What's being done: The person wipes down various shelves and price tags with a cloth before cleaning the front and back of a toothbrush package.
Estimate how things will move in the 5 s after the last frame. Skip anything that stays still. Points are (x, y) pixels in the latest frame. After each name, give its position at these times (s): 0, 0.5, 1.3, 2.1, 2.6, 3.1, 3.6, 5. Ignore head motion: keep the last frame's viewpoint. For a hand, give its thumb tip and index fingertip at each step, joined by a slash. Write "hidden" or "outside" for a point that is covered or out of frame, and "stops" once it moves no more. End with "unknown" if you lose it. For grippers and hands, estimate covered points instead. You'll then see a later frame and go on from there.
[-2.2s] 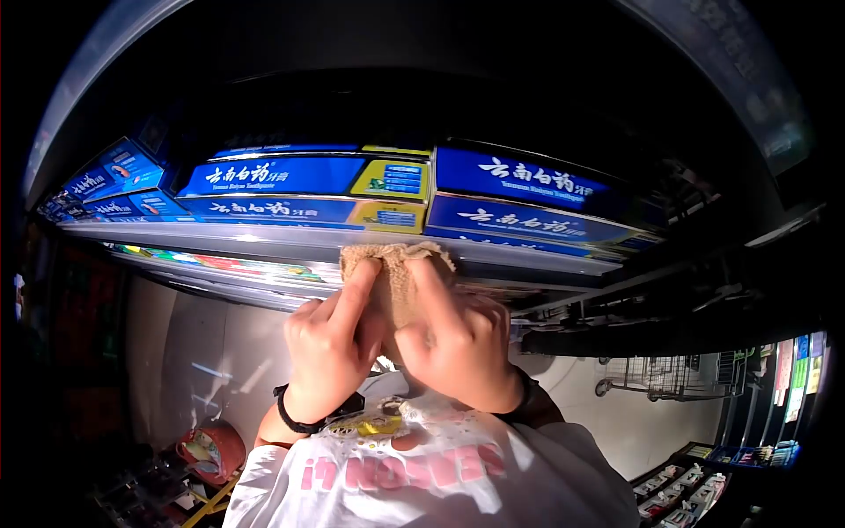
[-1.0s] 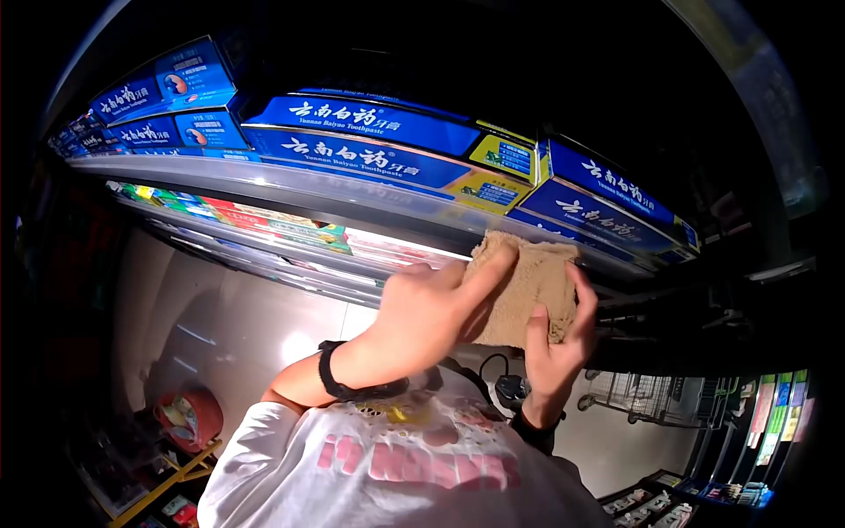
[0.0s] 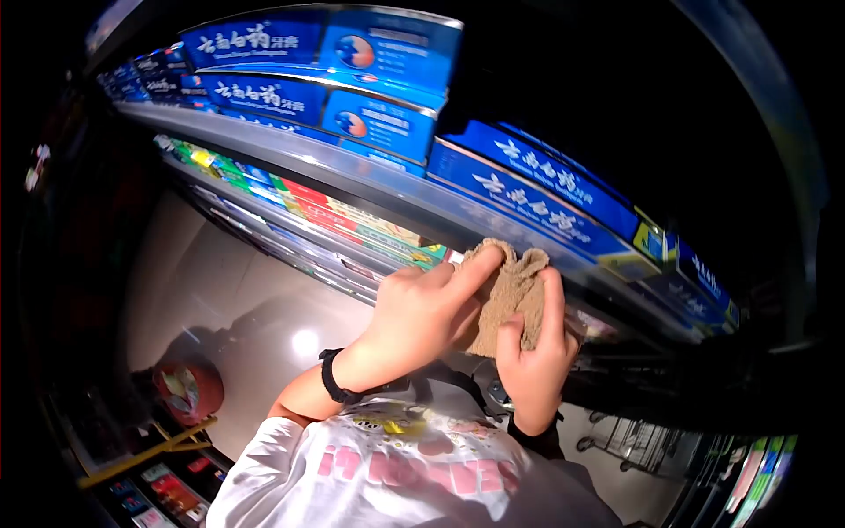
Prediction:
tan cleaning cloth: (507, 300) (472, 278) (295, 211) (223, 163) (212, 165) (137, 132) (136, 131) (138, 49)
left hand: (467, 292)/(492, 246) (433, 277)/(450, 232) (272, 203)/(285, 157) (222, 177)/(223, 142) (206, 174)/(214, 129) (137, 138)/(142, 114) (136, 139)/(141, 113) unknown
right hand: (524, 315)/(544, 264) (485, 295)/(489, 240) (324, 228)/(335, 171) (233, 188)/(231, 138) (214, 180)/(232, 140) (138, 142)/(142, 114) (134, 144)/(142, 114) unknown

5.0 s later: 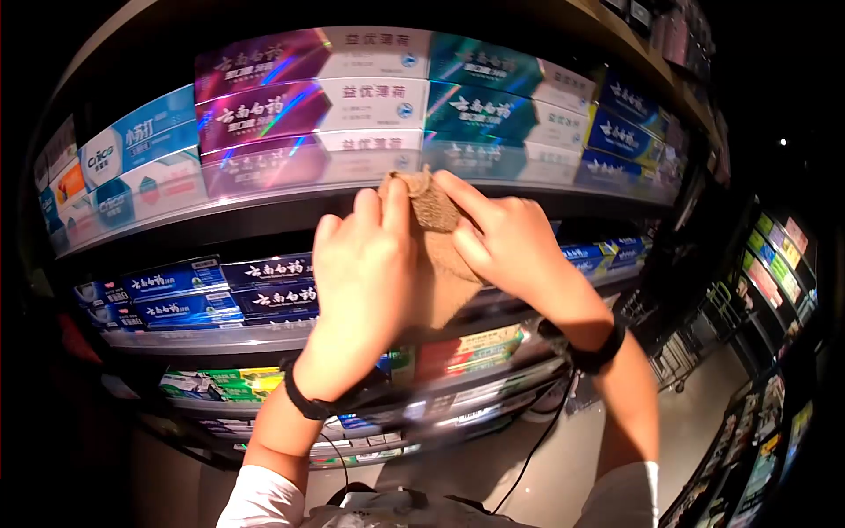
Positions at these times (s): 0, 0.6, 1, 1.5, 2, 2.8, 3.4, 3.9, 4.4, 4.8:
tan cleaning cloth: (433, 244) (440, 252) (449, 235) (643, 226) (697, 251) (689, 199) (685, 205) (716, 212) (718, 143) (714, 138)
left hand: (393, 236)/(399, 179) (387, 217)/(394, 189) (424, 205)/(436, 181) (657, 191)/(661, 184) (706, 227)/(711, 223) (687, 202)/(695, 190) (685, 213)/(693, 198) (717, 217)/(719, 200) (711, 133)/(696, 120) (707, 123)/(705, 100)
right hand: (464, 219)/(444, 173) (470, 215)/(439, 184) (469, 261)/(465, 197) (641, 234)/(652, 199) (688, 267)/(702, 236) (677, 216)/(689, 194) (677, 225)/(687, 202) (709, 228)/(718, 208) (723, 143)/(723, 131) (717, 139)/(719, 126)

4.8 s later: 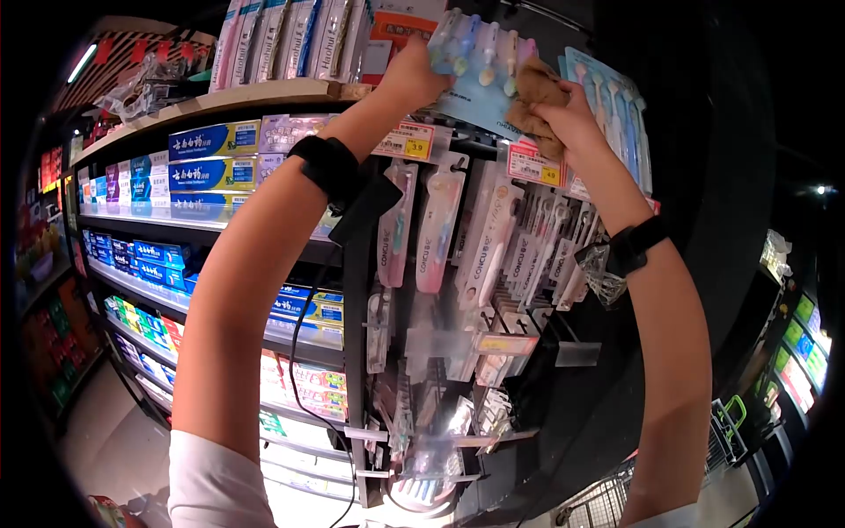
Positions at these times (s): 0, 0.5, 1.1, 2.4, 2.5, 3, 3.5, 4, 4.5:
tan cleaning cloth: (535, 104) (551, 79) (525, 414) (567, 409) (576, 411) (514, 462) (512, 459) (579, 447) (553, 495)
light blue five-toothbrush package: (478, 74) (472, 40) (453, 344) (476, 419) (485, 408) (441, 398) (495, 392) (488, 406) (511, 406)
left hand: (453, 77)/(428, 44) (455, 13)/(448, 14) (416, 435)/(415, 391) (398, 467)/(425, 420) (338, 428)/(424, 402) (483, 454)/(495, 440) (487, 456)/(493, 429) (471, 467)/(479, 444) (471, 430)/(458, 387)
right hand: (527, 101)/(551, 80) (545, 71)/(576, 52) (498, 428)/(540, 405) (557, 398)/(570, 382) (583, 395)/(591, 383) (528, 452)/(538, 442) (512, 457)/(531, 445) (576, 444)/(593, 431) (539, 482)/(557, 467)

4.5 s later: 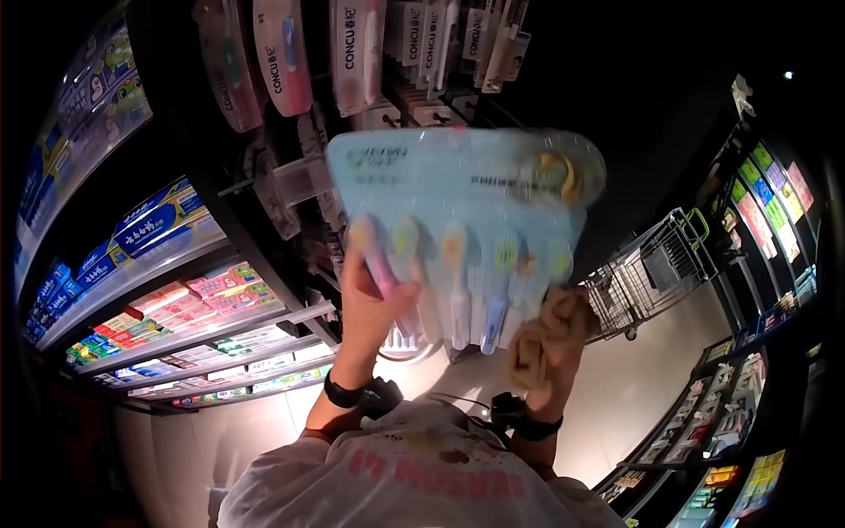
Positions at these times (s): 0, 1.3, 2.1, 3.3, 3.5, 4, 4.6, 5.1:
tan cleaning cloth: (548, 339) (541, 317) (526, 253) (526, 243) (429, 313) (446, 308) (551, 286) (531, 343)
light blue five-toothbrush package: (459, 231) (419, 226) (453, 213) (434, 171) (430, 166) (386, 179) (443, 257) (403, 340)
left hand: (414, 281)/(379, 225) (336, 305)/(385, 257) (356, 250)/(415, 218) (353, 204)/(401, 176) (351, 212)/(399, 187) (314, 243)/(359, 198) (361, 340)/(406, 273) (341, 420)/(358, 332)
right hand: (526, 326)/(543, 301) (554, 305)/(581, 280) (534, 259)/(562, 218) (532, 252)/(541, 216) (458, 311)/(447, 293) (458, 317)/(463, 288) (560, 292)/(555, 255) (513, 344)/(486, 329)

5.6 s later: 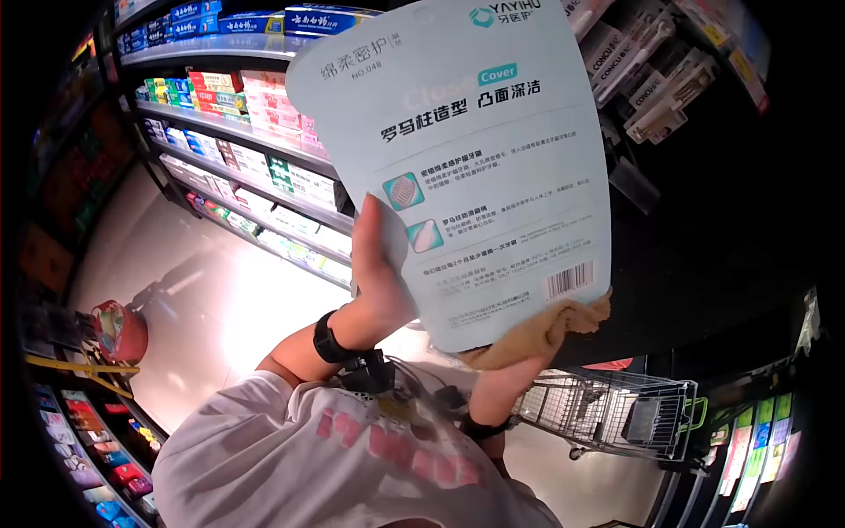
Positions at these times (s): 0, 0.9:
tan cleaning cloth: (539, 335) (486, 303)
light blue five-toothbrush package: (473, 174) (448, 96)
left hand: (345, 195)/(433, 160) (344, 96)/(407, 82)
right hand: (541, 320)/(540, 290) (503, 291)/(510, 258)

